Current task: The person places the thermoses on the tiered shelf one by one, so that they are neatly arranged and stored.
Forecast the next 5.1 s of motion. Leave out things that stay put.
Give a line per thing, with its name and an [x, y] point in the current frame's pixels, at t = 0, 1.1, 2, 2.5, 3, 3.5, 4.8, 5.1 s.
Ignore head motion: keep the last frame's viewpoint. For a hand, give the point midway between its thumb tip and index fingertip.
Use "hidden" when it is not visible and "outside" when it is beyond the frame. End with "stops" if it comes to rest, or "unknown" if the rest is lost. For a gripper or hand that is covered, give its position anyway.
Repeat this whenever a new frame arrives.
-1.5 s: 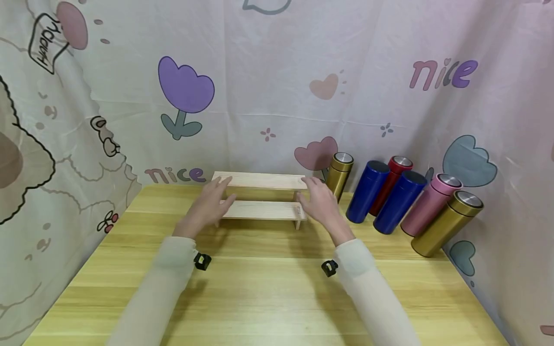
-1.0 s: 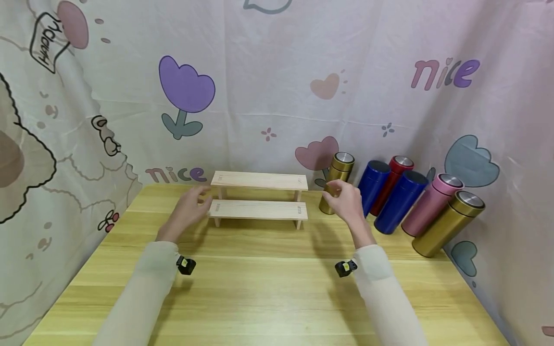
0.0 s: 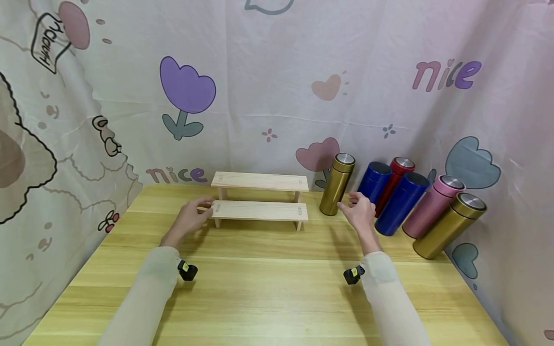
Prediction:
blue thermos: [371, 187] [371, 187] [368, 192] [368, 192] [367, 192] [365, 190] [362, 174] [357, 172]
right hand: [342, 199] [363, 215] [361, 211] [360, 209] [360, 209] [358, 208] [350, 194] [347, 191]

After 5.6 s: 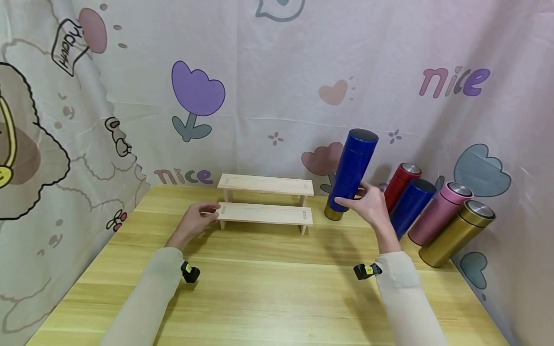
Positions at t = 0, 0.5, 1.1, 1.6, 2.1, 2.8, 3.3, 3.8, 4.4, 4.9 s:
blue thermos: [352, 170] [345, 167] [331, 160] [306, 152] [291, 149] [273, 144] [260, 145] [252, 150] [248, 148] [246, 148]
right hand: [341, 190] [336, 188] [322, 181] [297, 173] [281, 169] [264, 165] [252, 166] [246, 169] stops

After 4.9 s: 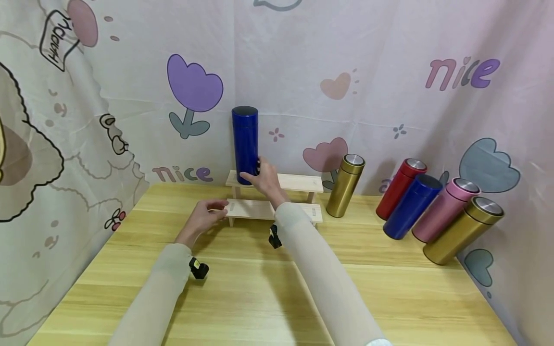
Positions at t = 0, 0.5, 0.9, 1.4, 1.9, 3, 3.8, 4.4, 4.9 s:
right hand: [242, 164] [242, 164] [242, 164] [242, 165] [248, 165] [271, 178] [298, 186] [318, 197] [335, 206]

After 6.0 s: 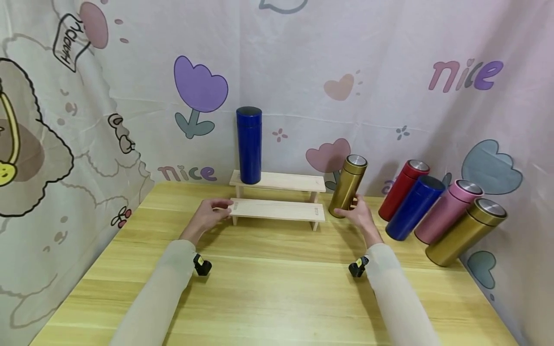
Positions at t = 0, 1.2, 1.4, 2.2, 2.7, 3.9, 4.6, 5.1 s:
gold thermos: [348, 185] [347, 186] [347, 186] [354, 167] [352, 157] [329, 146] [317, 147] [310, 145]
right hand: [340, 202] [339, 203] [339, 203] [342, 184] [339, 175] [320, 166] [307, 167] [299, 166]

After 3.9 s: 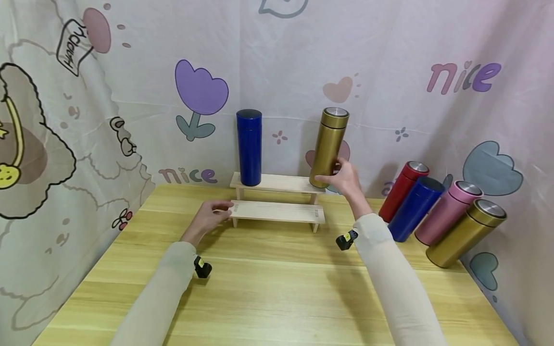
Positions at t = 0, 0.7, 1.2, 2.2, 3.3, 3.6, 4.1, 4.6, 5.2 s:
gold thermos: [328, 147] [316, 149] [309, 147] [294, 148] [288, 149] stops
right hand: [320, 168] [307, 168] [299, 167] [285, 167] [282, 168] stops

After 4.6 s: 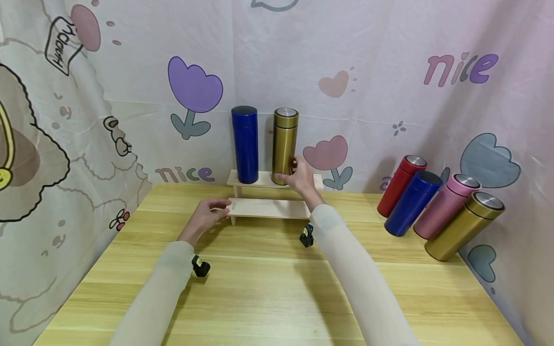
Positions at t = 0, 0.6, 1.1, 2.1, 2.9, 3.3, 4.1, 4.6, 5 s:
right hand: [278, 165] [278, 166] [279, 163] [287, 166] [303, 171] [319, 181] [355, 202] [381, 206] [396, 213]

